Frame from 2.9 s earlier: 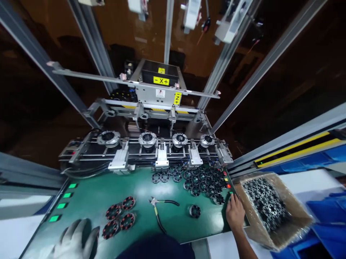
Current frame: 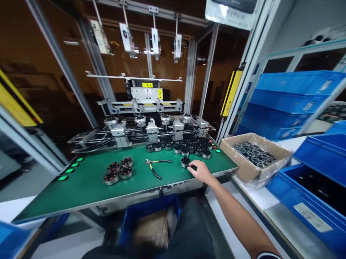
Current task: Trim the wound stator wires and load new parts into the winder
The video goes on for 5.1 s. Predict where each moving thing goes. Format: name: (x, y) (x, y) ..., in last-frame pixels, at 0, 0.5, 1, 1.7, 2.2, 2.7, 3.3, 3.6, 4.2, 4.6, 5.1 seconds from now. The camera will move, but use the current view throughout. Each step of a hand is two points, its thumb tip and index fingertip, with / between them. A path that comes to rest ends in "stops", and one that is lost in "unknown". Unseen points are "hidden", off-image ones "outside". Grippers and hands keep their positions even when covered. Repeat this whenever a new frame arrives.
copper-wound stator: (125, 173) (125, 173) (125, 173) (125, 173) (125, 173) (125, 173) (128, 174) (133, 169) (134, 167) (134, 167) (137, 170)
copper-wound stator: (111, 178) (111, 178) (102, 187) (97, 189) (96, 189) (101, 189) hidden hidden hidden hidden (81, 195)
copper-wound stator: (114, 169) (114, 169) (114, 169) (114, 169) (114, 169) (114, 169) (114, 169) (114, 169) (114, 169) (114, 180) hidden
unwound black stator core: (185, 163) (171, 155) stops
right hand: (187, 168)/(187, 169) (184, 172)/(183, 168) (150, 187)/(146, 184) (104, 195)/(104, 197) (103, 194)/(102, 196) (116, 198)/(109, 201) (128, 179)/(127, 177) (134, 175)/(132, 168) (111, 183)/(115, 186) (124, 193)/(119, 194) (137, 177)/(135, 174)

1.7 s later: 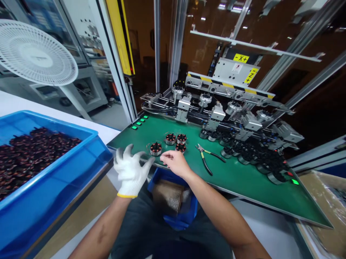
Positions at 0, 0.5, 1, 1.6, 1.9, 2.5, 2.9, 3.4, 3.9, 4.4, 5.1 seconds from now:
copper-wound stator: (181, 148) (181, 148) (181, 148) (181, 149) (187, 147) (188, 145) (188, 145) (189, 149) (200, 146) stops
copper-wound stator: (156, 149) (156, 149) (157, 150) hidden hidden hidden hidden (148, 148) stops
copper-wound stator: (170, 139) (170, 139) (170, 139) (170, 139) (170, 139) (170, 139) (168, 147) hidden hidden hidden hidden
copper-wound stator: (182, 139) (182, 139) (182, 139) (182, 139) (182, 139) (182, 139) (182, 139) (182, 139) (182, 139) (182, 139) (179, 150)
left hand: (151, 156)/(145, 155) (158, 164)/(159, 162) (156, 154)/(156, 152) (164, 142)/(159, 138) (164, 145)/(161, 146) (168, 155)/(166, 152) (168, 151)/(167, 150) (175, 142)/(174, 137) (176, 145)/(171, 143) (179, 147)/(172, 145) (178, 156)/(179, 153)
right hand: (159, 157)/(159, 158) (158, 155)/(157, 156) (166, 165)/(161, 164) (179, 154)/(178, 151) (186, 153)/(185, 145) (165, 148)/(166, 152) (174, 165)/(170, 163) (187, 156)/(186, 152) (185, 150)/(183, 148) (180, 148)/(179, 150) (187, 166)/(183, 164)

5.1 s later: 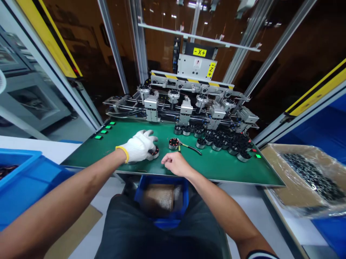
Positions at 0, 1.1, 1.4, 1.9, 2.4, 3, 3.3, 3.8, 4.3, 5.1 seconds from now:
copper-wound stator: (174, 144) (176, 146) (172, 147) (182, 181) (164, 211) (150, 212) (148, 214) (143, 209) (143, 212) (106, 203)
left hand: (152, 158)/(154, 155) (170, 152)/(172, 144) (172, 153)/(172, 150) (169, 179)/(176, 180) (167, 231)/(154, 172) (149, 222)/(134, 181) (144, 220)/(134, 186) (138, 214)/(127, 184) (137, 214)/(132, 183) (120, 202)/(87, 176)
right hand: (164, 167)/(159, 166) (172, 153)/(173, 155) (184, 165)/(181, 164) (192, 182)/(171, 166) (180, 197)/(156, 197) (175, 215)/(168, 218) (158, 218)/(154, 219) (155, 201)/(156, 213) (161, 223)/(160, 221) (173, 163)/(180, 148)

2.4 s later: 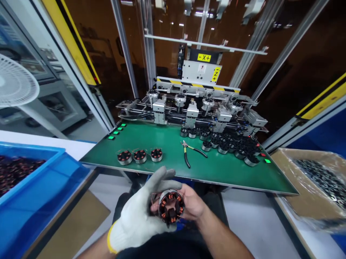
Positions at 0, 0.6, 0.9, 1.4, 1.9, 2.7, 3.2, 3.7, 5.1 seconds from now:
wire cutters with black and yellow-green handles: (188, 149) (188, 149) (188, 149) (188, 149) (188, 149) (188, 149) (193, 153) (172, 225) (127, 234)
copper-wound stator: (171, 206) (159, 206) (156, 208) (152, 203) (152, 206) (120, 196) (114, 203) hidden hidden
left hand: (173, 227)/(162, 170) (157, 217)/(144, 177) (152, 215)/(144, 181) (147, 209)/(138, 179) (146, 209)/(142, 179) (131, 196)/(104, 170) (124, 202)/(93, 179) unknown
right hand: (186, 195)/(163, 194) (181, 211)/(175, 213) (165, 212)/(162, 213) (163, 198)/(164, 209) (168, 217)/(167, 216) (180, 163)/(186, 149) (194, 157)/(192, 152) outside/(162, 227) outside/(117, 222)

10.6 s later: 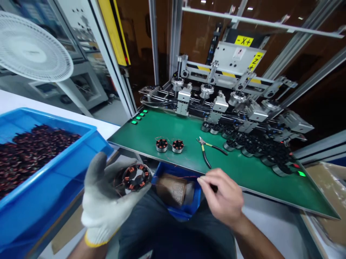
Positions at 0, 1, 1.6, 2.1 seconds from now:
wire cutters with black and yellow-green handles: (205, 147) (181, 219) (179, 214) (190, 183)
copper-wound stator: (136, 178) (127, 177) (132, 182) (152, 193)
left hand: (147, 184)/(100, 152) (139, 183)/(91, 154) (144, 189)/(102, 156) (150, 201)/(148, 159)
right hand: (204, 176)/(203, 180) outside/(166, 219) (173, 258)/(175, 241) (200, 215)/(181, 174)

